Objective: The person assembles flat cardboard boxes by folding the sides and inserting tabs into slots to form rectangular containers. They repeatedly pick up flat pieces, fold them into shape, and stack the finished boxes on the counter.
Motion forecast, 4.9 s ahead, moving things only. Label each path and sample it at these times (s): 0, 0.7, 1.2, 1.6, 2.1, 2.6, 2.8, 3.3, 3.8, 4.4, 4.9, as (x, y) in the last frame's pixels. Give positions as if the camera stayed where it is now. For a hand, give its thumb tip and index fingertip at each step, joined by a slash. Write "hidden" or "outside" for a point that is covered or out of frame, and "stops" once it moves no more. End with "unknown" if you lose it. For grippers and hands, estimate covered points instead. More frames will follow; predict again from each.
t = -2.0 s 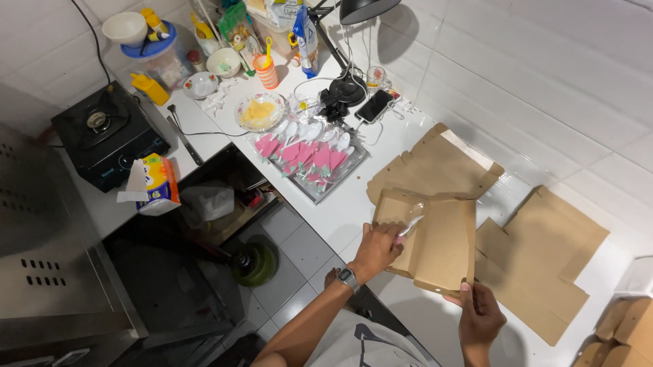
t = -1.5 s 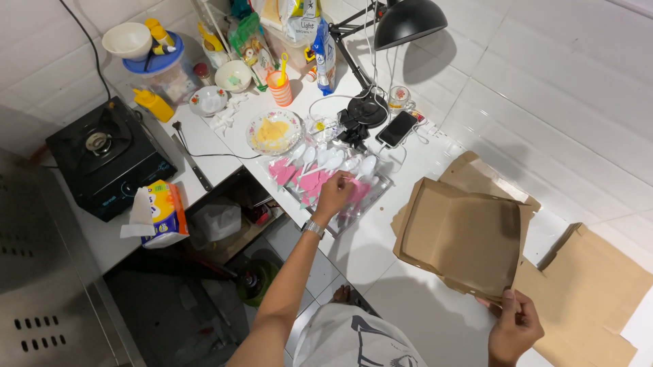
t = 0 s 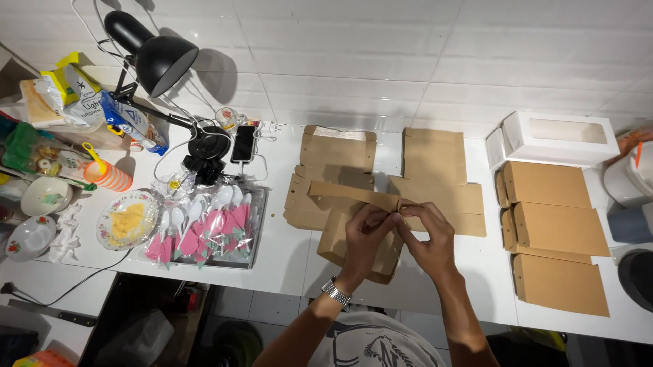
brown cardboard box: (357, 229) (421, 228) (435, 215) (462, 239) (417, 209) (424, 227) (422, 224) (415, 215) (428, 232) (424, 236) (433, 228)
left hand: (399, 214)/(396, 212) (432, 224)/(430, 228) (456, 234)/(451, 236) (421, 196)/(423, 209) (461, 223)/(458, 222) (459, 223)/(457, 221) (459, 218)/(456, 218) (440, 223)/(439, 210) (470, 224)/(476, 223) (468, 224)/(466, 223) (476, 230)/(475, 219)
right hand: (394, 219)/(398, 212) (484, 231)/(475, 236) (489, 237)/(487, 239) (485, 242)/(490, 233) (489, 272)/(495, 226) (480, 230)/(476, 227) (472, 218)/(468, 219) (472, 222)/(467, 225) (484, 219)/(479, 222) (482, 223)/(477, 225) (487, 212)/(480, 212)

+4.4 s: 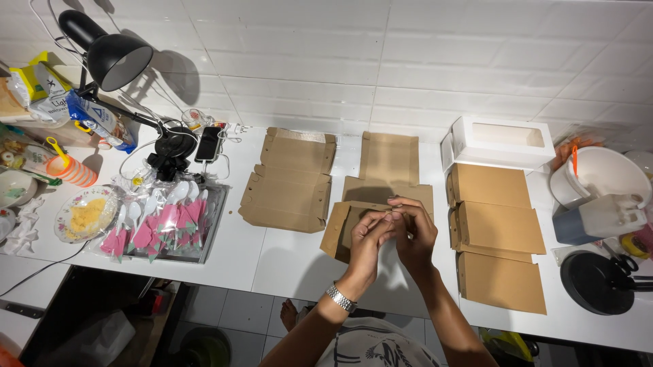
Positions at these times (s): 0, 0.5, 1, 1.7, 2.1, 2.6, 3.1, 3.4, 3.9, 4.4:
brown cardboard box: (349, 226) (355, 218) (372, 226) (391, 254) (394, 267) (351, 224) (345, 245) (336, 243) (328, 240) (317, 237)
left hand: (391, 216)/(392, 215) (398, 221)/(398, 211) (365, 202)/(344, 188) (351, 210)/(351, 191) (337, 208)/(338, 214) (294, 188)/(275, 180) (355, 230)/(361, 218) (356, 231)/(369, 224) (365, 232)/(357, 220) (364, 235)/(353, 217)
right hand: (399, 213)/(395, 215) (399, 201)/(393, 201) (422, 227)/(415, 211) (441, 208)/(441, 210) (453, 206)/(447, 215) (388, 232)/(395, 223) (368, 229)/(368, 208) (368, 229)/(375, 212) (370, 225)/(373, 218) (374, 219)/(372, 218)

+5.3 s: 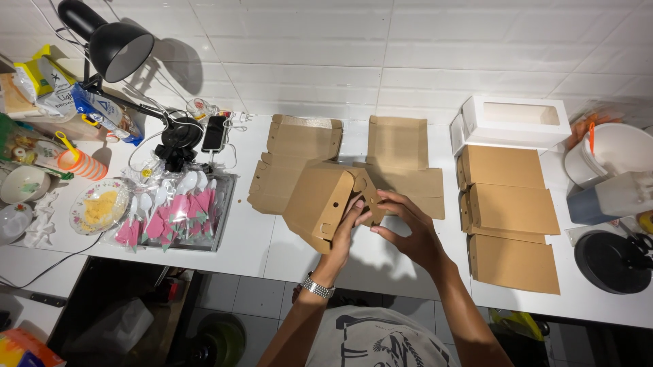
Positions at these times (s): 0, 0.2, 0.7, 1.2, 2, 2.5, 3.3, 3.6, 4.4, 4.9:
brown cardboard box: (326, 204) (327, 203) (339, 218) (342, 211) (347, 223) (344, 239) (314, 231) (308, 228) (236, 167) (226, 180)
left hand: (362, 194)/(361, 183) (377, 211)/(369, 191) (373, 208)/(370, 219) (362, 204)/(367, 195) (373, 213)/(374, 211) (405, 263)/(394, 232) (370, 213)/(364, 196) (327, 193)/(326, 182) (231, 155)/(234, 161) (239, 167)/(240, 141)
right hand: (373, 229)/(376, 206) (375, 219)/(379, 207) (377, 208)/(377, 212) (390, 202)/(389, 207) (396, 214)/(393, 216) (381, 207)/(382, 209) (366, 220)/(373, 205) (332, 198)/(332, 186) (238, 182)/(245, 153) (248, 173)/(251, 161)

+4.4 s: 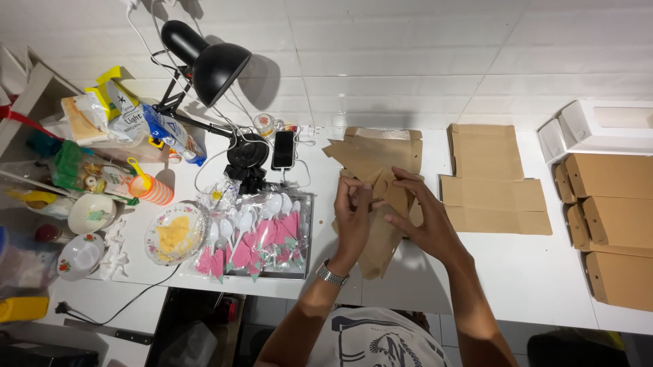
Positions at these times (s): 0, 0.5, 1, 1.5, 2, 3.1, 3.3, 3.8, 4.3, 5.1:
brown cardboard box: (375, 199) (362, 213) (356, 203) (358, 203) (356, 205) (352, 199) (350, 198) (388, 206) (386, 175) (381, 177)
left hand: (366, 185)/(367, 191) (381, 199)/(370, 168) (380, 204)/(374, 190) (371, 204)/(369, 190) (355, 187)/(358, 183) (355, 197)/(357, 186) (347, 195)/(350, 185) (317, 183)/(323, 177) (334, 157)/(331, 156) (343, 203)/(342, 209)
right hand: (384, 216)/(392, 185) (379, 203)/(384, 190) (375, 192)/(376, 195) (387, 187)/(386, 194) (358, 204)/(358, 195) (365, 193)/(365, 191) (377, 193)/(372, 197) (425, 250)/(433, 193) (427, 199)/(428, 188) (416, 221)/(397, 211)

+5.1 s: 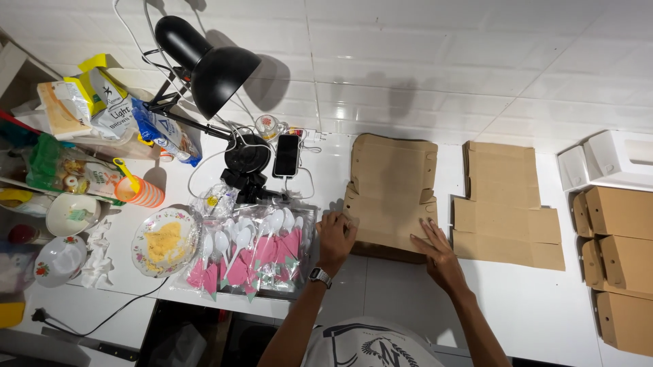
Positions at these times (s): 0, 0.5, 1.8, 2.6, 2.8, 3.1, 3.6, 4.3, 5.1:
brown cardboard box: (626, 265) (626, 265) (626, 265) (626, 265) (626, 265) (637, 265) (623, 297) (524, 275) (452, 248)
wrapped spoon with pink napkin: hidden hidden hidden hidden hidden hidden hidden (531, 303) (439, 279)
left hand: (351, 223)/(349, 228) (385, 203)/(384, 185) (385, 171)/(382, 145) (377, 227)/(367, 201) (472, 253)/(475, 242) (606, 291)/(599, 268) outside/(609, 264) (502, 302)/(481, 282) (455, 295)/(436, 268)
right hand: (428, 249)/(408, 238) (386, 211)/(401, 190) (392, 168)/(414, 145) (416, 238)/(432, 217) (539, 271)/(545, 259) outside outside (625, 306)/(619, 318) (536, 276)/(524, 284)

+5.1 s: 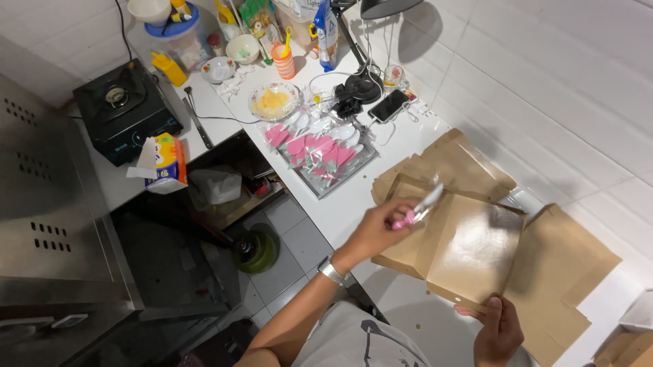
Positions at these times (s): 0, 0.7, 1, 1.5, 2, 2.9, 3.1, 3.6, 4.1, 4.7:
brown cardboard box: (451, 243) (419, 214) (381, 208) (375, 210) (388, 226) (397, 249) (406, 253) (431, 276) (501, 314) (477, 270)
wrapped spoon with pink napkin: (416, 209) (334, 139) hidden hidden hidden hidden hidden hidden hidden hidden
left hand: (417, 229)/(420, 202) (340, 134)/(344, 128) (395, 175)/(413, 151) (402, 194)/(393, 187) (406, 234)/(405, 231) (425, 259)/(426, 248) (433, 265)/(440, 261) (483, 320)/(473, 311) (511, 248)/(520, 261) (498, 292)/(518, 265)
right hand: (497, 298)/(483, 301) (444, 251)/(441, 251) (418, 229)/(427, 223) (427, 231)/(426, 226) (430, 252)/(433, 256) (430, 252)/(429, 249) (444, 268)/(444, 265) (495, 325)/(491, 324) outside (529, 331)/(558, 318)

